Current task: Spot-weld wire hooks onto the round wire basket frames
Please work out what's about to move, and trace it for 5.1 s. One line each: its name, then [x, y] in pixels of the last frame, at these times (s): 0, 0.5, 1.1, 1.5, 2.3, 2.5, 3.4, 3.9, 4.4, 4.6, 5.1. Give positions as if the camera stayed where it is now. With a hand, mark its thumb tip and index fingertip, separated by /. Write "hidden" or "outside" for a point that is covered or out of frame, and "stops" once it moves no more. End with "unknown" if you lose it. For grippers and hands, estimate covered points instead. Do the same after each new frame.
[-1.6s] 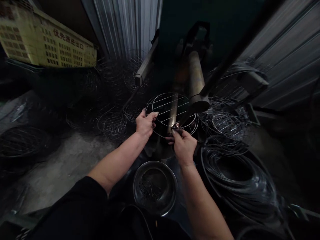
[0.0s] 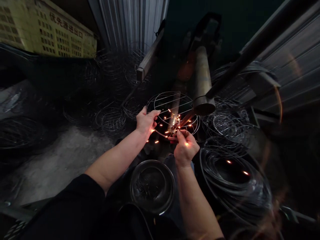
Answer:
round wire basket frame: [173, 115] [172, 115] [169, 120] [171, 122] [172, 117] [173, 116] [174, 114] [172, 116] [167, 116] stops
bunch of small wire hooks: [178, 132] [174, 141] [173, 147] [174, 150] [177, 135] [177, 134] [178, 131] [181, 136] [172, 142] [175, 142] [173, 134]
left hand: [161, 111]/[149, 104] [158, 106]/[148, 98] [153, 115]/[141, 108] [156, 117]/[143, 110] [159, 114]/[150, 106] [160, 113]/[150, 104] [161, 111]/[149, 103] [159, 110]/[147, 104] [152, 111]/[142, 105] [151, 112]/[141, 106] [153, 113]/[144, 104]
right hand: [179, 130]/[178, 132] [171, 142]/[177, 138] [170, 148]/[176, 146] [172, 151]/[176, 153] [176, 135]/[176, 136] [177, 135]/[177, 136] [178, 132]/[178, 133] [182, 134]/[182, 134] [170, 143]/[177, 144] [173, 141]/[177, 140] [172, 134]/[173, 134]

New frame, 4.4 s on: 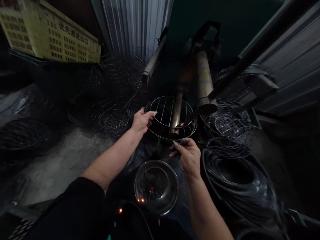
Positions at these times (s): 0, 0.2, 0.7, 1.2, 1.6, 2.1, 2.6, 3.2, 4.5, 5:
round wire basket frame: [171, 117] [171, 118] [172, 117] [177, 117] [178, 115] [178, 116] [179, 118] [175, 118] [179, 115] [178, 115]
bunch of small wire hooks: [177, 141] [179, 142] [178, 134] [181, 134] [183, 131] [183, 130] [195, 139] [186, 172] [183, 134] [183, 133]
left hand: [157, 112]/[147, 107] [155, 113]/[145, 108] [158, 114]/[149, 106] [162, 113]/[154, 104] [164, 111]/[152, 104] [164, 111]/[153, 104] [163, 106]/[159, 105] [160, 109]/[156, 104] [163, 110]/[153, 103] [164, 110]/[155, 103]
right hand: [175, 142]/[181, 144] [178, 141]/[181, 140] [177, 134]/[177, 134] [181, 135]/[182, 135] [183, 131]/[184, 132] [184, 129]/[185, 130] [194, 139]/[193, 138] [184, 170]/[188, 170] [183, 134]/[183, 134] [182, 134]/[183, 134]

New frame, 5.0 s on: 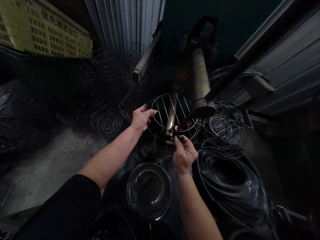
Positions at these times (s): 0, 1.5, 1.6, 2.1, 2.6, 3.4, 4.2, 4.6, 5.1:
round wire basket frame: [171, 116] [164, 121] [164, 120] [167, 119] [172, 117] [174, 117] [162, 120] [162, 120] [167, 118]
bunch of small wire hooks: [177, 136] [172, 148] [174, 144] [172, 134] [176, 137] [176, 134] [166, 141] [164, 141] [173, 138]
left hand: [157, 111]/[148, 103] [146, 118]/[136, 111] [146, 118]/[136, 111] [150, 115]/[140, 107] [154, 113]/[145, 104] [156, 112]/[148, 104] [147, 107]/[140, 98] [145, 110]/[141, 102] [151, 109]/[145, 101]
right hand: [176, 137]/[177, 137] [172, 149]/[177, 151] [173, 146]/[175, 147] [173, 135]/[170, 134] [177, 138]/[177, 138] [177, 135]/[177, 135] [167, 143]/[169, 139] [163, 141]/[164, 141] [173, 139]/[172, 137]

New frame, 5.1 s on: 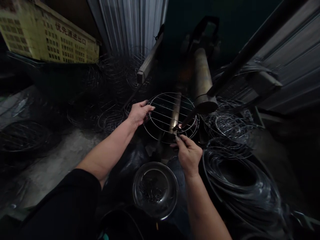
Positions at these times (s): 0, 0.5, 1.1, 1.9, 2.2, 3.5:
small wire hook: hidden hidden hidden [150, 189] [162, 180] [177, 133]
right hand: [177, 137]/[176, 135] [179, 136]/[179, 136] [179, 132]/[179, 132] [152, 192]/[149, 191] [162, 180]/[162, 177] [179, 135]/[179, 135]

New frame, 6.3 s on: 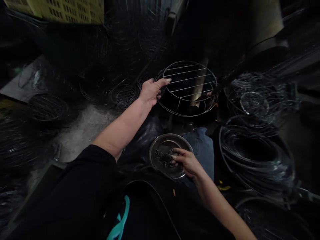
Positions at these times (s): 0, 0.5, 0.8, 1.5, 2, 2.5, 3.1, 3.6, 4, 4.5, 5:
round wire basket frame: hidden hidden hidden [187, 88] [193, 85] [198, 81] [200, 80] [198, 83] [198, 83] [199, 86] [200, 84]
bunch of small wire hooks: [171, 155] [173, 156] [190, 153] [210, 146] [199, 106] [202, 104] [205, 102] [208, 101] [202, 109] [198, 115] [202, 111]
right hand: [171, 157]/[172, 153] [172, 159]/[174, 157] [190, 153]/[191, 149] [208, 146]/[210, 146] [199, 107]/[195, 107] [202, 104]/[201, 106] [206, 102]/[206, 102] [209, 101]/[210, 102] [202, 108]/[209, 111] [199, 114]/[204, 116] [201, 110]/[205, 113]

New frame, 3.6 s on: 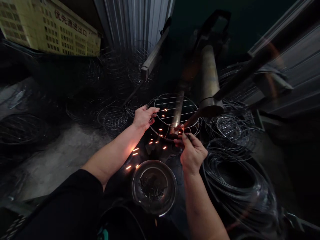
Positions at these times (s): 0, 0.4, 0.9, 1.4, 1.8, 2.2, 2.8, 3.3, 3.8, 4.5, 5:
bunch of small wire hooks: [183, 134] [178, 142] [175, 147] [178, 143] [179, 142] [181, 137] [180, 131] [180, 135] [180, 135] [186, 136] [175, 154]
left hand: [160, 108]/[153, 108] [159, 110]/[152, 110] [160, 114]/[152, 114] [161, 114]/[153, 115] [161, 113]/[153, 115] [162, 113]/[154, 114] [163, 111]/[156, 112] [164, 111]/[156, 111] [165, 110]/[157, 110] [156, 125]/[150, 121] unknown
right hand: [184, 134]/[185, 134] [178, 142]/[184, 143] [175, 147]/[181, 148] [177, 143]/[182, 144] [177, 142]/[182, 144] [180, 138]/[180, 138] [180, 132]/[180, 133] [180, 137]/[181, 137] [180, 136]/[181, 136] [186, 136]/[188, 135] [174, 153]/[181, 149]

